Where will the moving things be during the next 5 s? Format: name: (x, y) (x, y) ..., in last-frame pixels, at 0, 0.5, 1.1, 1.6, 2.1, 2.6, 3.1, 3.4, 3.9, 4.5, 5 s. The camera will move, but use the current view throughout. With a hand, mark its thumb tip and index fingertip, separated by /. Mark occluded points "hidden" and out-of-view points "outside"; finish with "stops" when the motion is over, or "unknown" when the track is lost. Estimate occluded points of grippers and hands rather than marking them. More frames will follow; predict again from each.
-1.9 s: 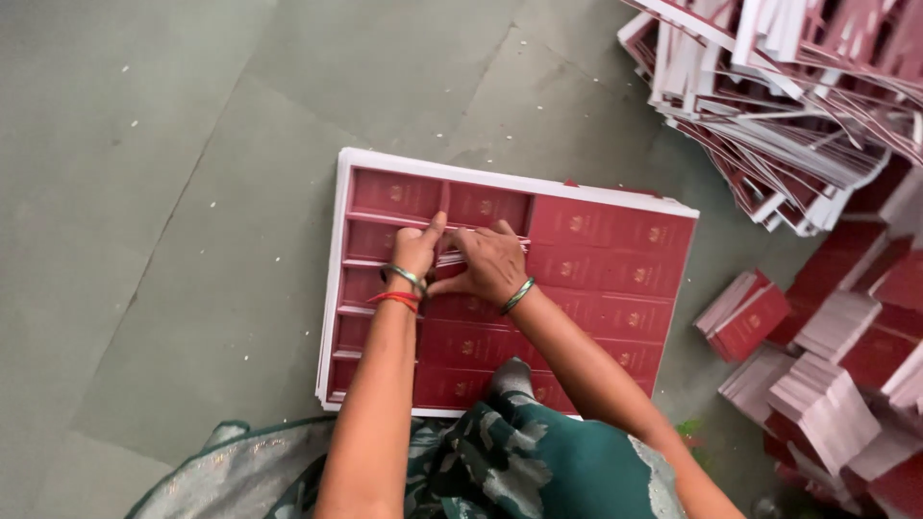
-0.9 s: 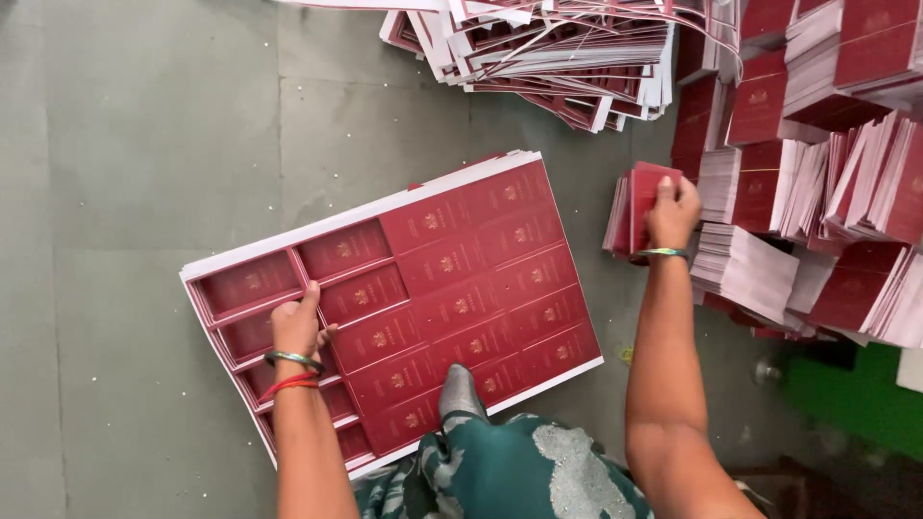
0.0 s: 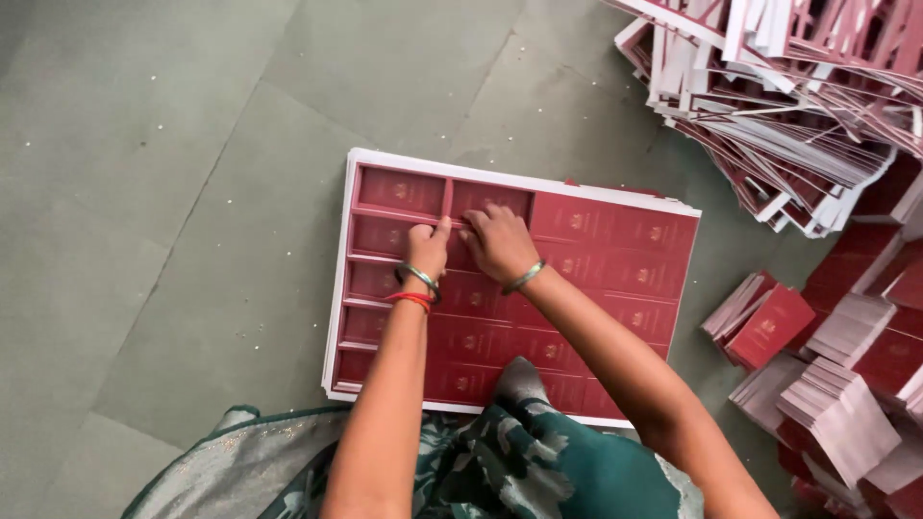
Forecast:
left hand: (446, 217)/(441, 248) (458, 241)/(453, 239) (454, 253)/(439, 239) (443, 256)/(441, 252) (445, 261)/(448, 244) (447, 236)/(449, 237) (449, 229)/(446, 236) (447, 228)/(446, 246) (447, 240)/(446, 247) stops
right hand: (467, 231)/(472, 217) (455, 229)/(459, 221) (465, 230)/(464, 219) (470, 239)/(464, 224) (448, 236)/(469, 238) (446, 230)/(467, 235) (458, 226)/(464, 221) (467, 241)/(470, 218) (468, 251)/(467, 222) (475, 243)/(466, 213) (460, 270)/(459, 233)

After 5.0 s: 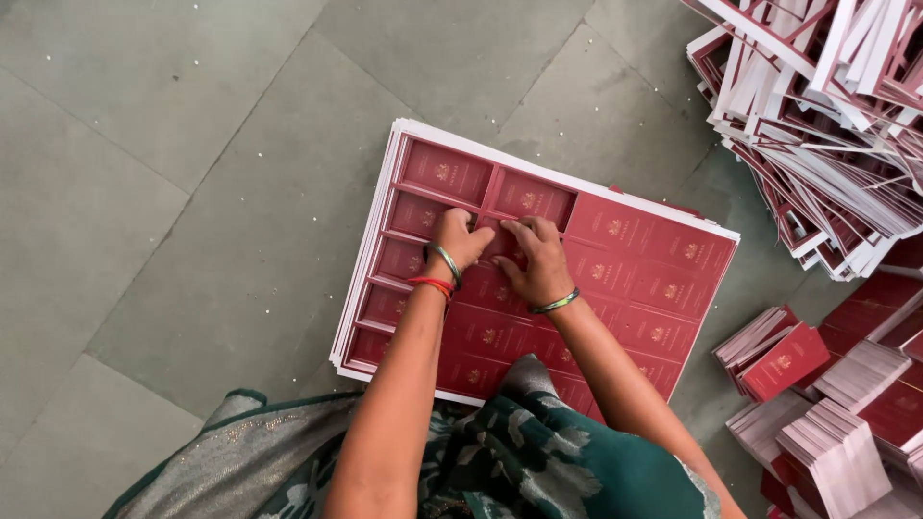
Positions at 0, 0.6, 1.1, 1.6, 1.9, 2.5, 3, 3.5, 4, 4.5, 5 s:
left hand: (489, 230)/(481, 236) (495, 220)/(478, 228) (481, 216)/(474, 214) (510, 184)/(494, 171) (504, 181)/(496, 180) (505, 188)/(487, 180) (500, 189)/(486, 176) (492, 188)/(478, 181) (485, 236)/(471, 225) (489, 210)/(480, 229) (479, 209)/(481, 236)
right hand: (499, 260)/(505, 221) (480, 293)/(487, 260) (597, 221)/(612, 193) (719, 247)/(730, 256) (705, 245)/(724, 257) (603, 205)/(652, 174) (572, 194)/(573, 172) (570, 200)/(573, 167) (481, 209)/(506, 215) (508, 205)/(507, 198) (494, 257)/(518, 224)

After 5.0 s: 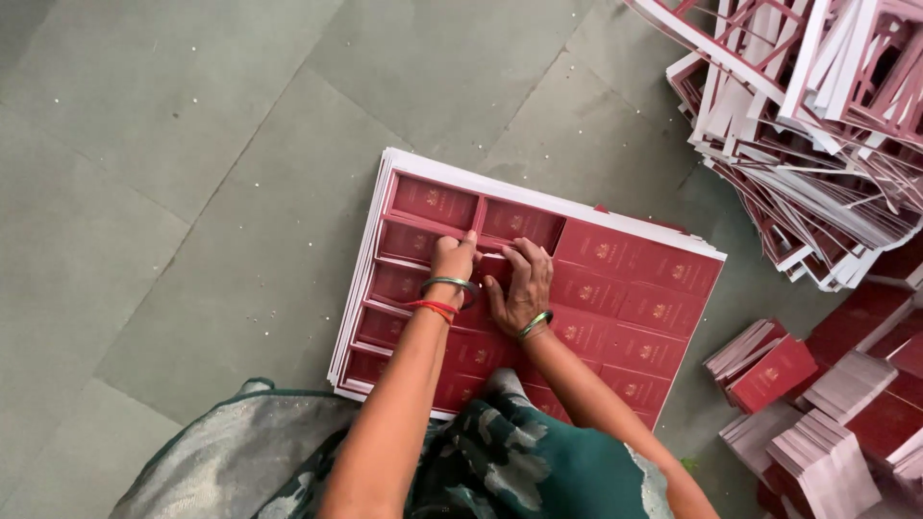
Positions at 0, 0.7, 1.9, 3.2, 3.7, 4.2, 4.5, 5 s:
bundle of red cards: (505, 271) (506, 266) (600, 281) (497, 303) (626, 311) (794, 373) (784, 371) (784, 371)
left hand: (473, 230)/(476, 255) (476, 229)/(475, 255) (474, 230)/(473, 253) (452, 297)/(441, 288) (454, 297)/(443, 297) (465, 273)/(444, 296) (462, 271)/(447, 292) (468, 267)/(457, 280)
right hand: (488, 275)/(509, 243) (493, 266)/(495, 246) (663, 239)/(632, 268) (479, 263)/(471, 272) (629, 262)/(604, 263) (816, 358)/(833, 365) (682, 313)/(713, 317) (677, 304)/(680, 316)

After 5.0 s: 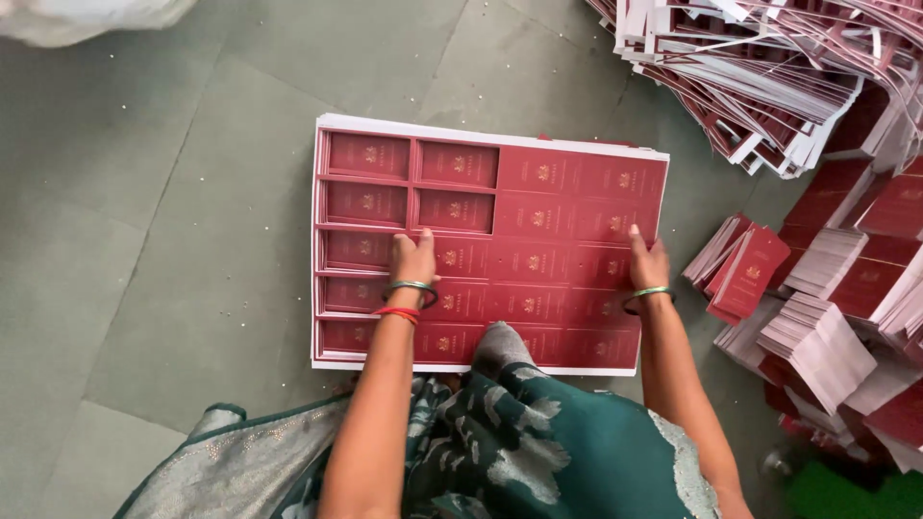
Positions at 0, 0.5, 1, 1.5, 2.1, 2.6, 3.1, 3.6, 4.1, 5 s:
left hand: (423, 227)/(416, 243) (399, 221)/(410, 238) (371, 213)/(396, 228) (380, 216)/(397, 227) (380, 223)/(407, 242) (423, 242)/(411, 250) (416, 229)/(405, 258) (403, 227)/(398, 256) (406, 228)/(408, 260) (408, 230)/(413, 265)
right hand: (638, 225)/(645, 236) (623, 224)/(660, 225) (406, 225)/(398, 218) (408, 224)/(415, 219) (408, 177)/(396, 167) (415, 181)/(419, 174) (434, 260)/(433, 226) (416, 279)/(421, 234) (418, 284)/(422, 239) (436, 278)/(420, 253)

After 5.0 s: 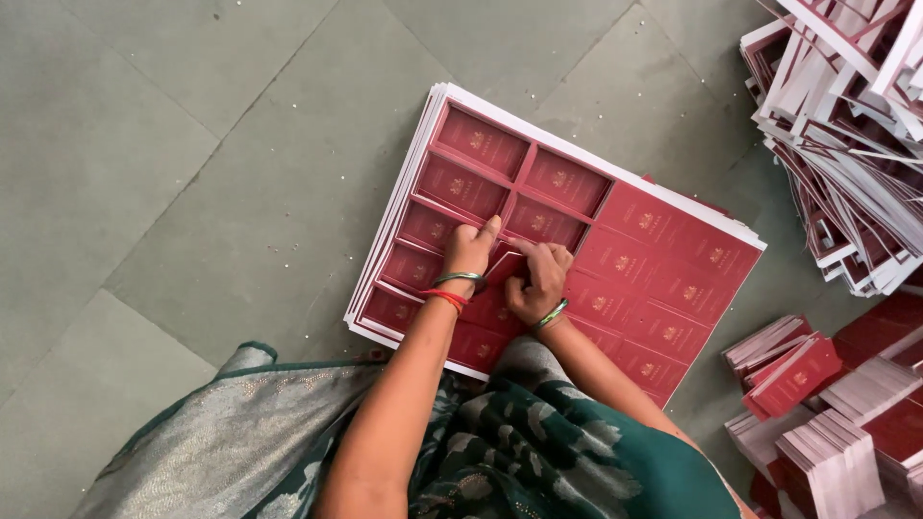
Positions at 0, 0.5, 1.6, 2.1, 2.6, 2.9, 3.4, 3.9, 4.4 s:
bundle of red cards: (515, 270) (516, 268) (520, 269) (571, 288) (557, 277) (537, 274) (508, 268) (502, 267) (537, 283)
left hand: (496, 217)/(487, 251) (499, 218)/(487, 253) (497, 254)/(481, 252) (499, 248)/(484, 240) (486, 247)/(481, 245) (486, 252)/(484, 237) (487, 252)/(493, 242) (488, 253)/(493, 244) (498, 245)/(491, 244)
right hand: (518, 275)/(514, 247) (519, 271)/(512, 247) (531, 276)/(524, 256) (585, 271)/(572, 276) (580, 241)/(550, 259) (533, 242)/(522, 242) (500, 246)/(500, 236) (485, 251)/(492, 240) (517, 268)/(538, 269)

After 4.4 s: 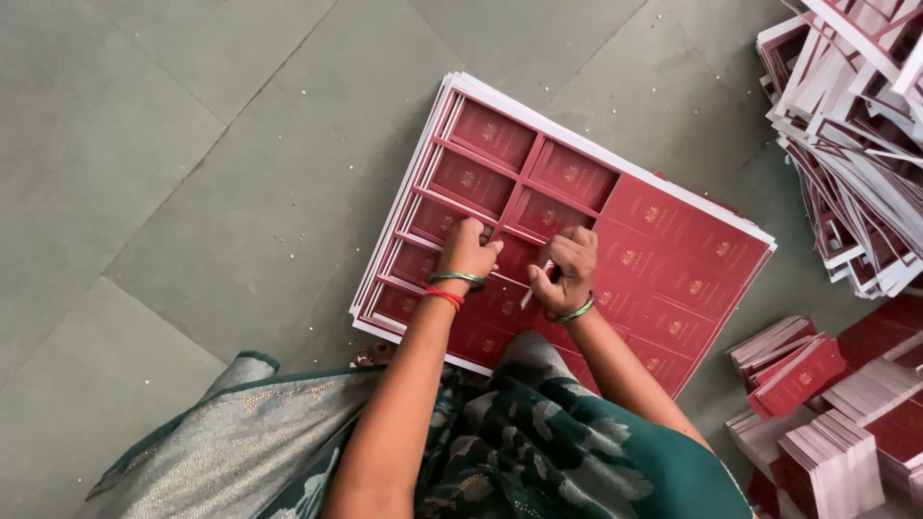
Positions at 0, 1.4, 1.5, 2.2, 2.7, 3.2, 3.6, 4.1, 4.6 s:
bundle of red cards: (542, 281) (522, 270) (560, 280) (552, 281) (548, 286) (545, 288) (522, 277) (584, 286) (554, 307)
left hand: (502, 242)/(495, 241) (503, 254)/(490, 242) (504, 251)/(491, 243) (512, 243)/(501, 259) (518, 244)/(515, 246) (516, 247)/(515, 252) (512, 242)/(498, 248) (510, 237)/(504, 247) (507, 229)/(495, 239)
right hand: (522, 266)/(543, 267) (519, 247)/(538, 253) (554, 250)/(561, 262) (549, 257)/(554, 269) (541, 261)/(549, 270) (541, 265)/(537, 263) (507, 269)/(523, 256) (593, 259)/(587, 273) (564, 279)/(560, 279)

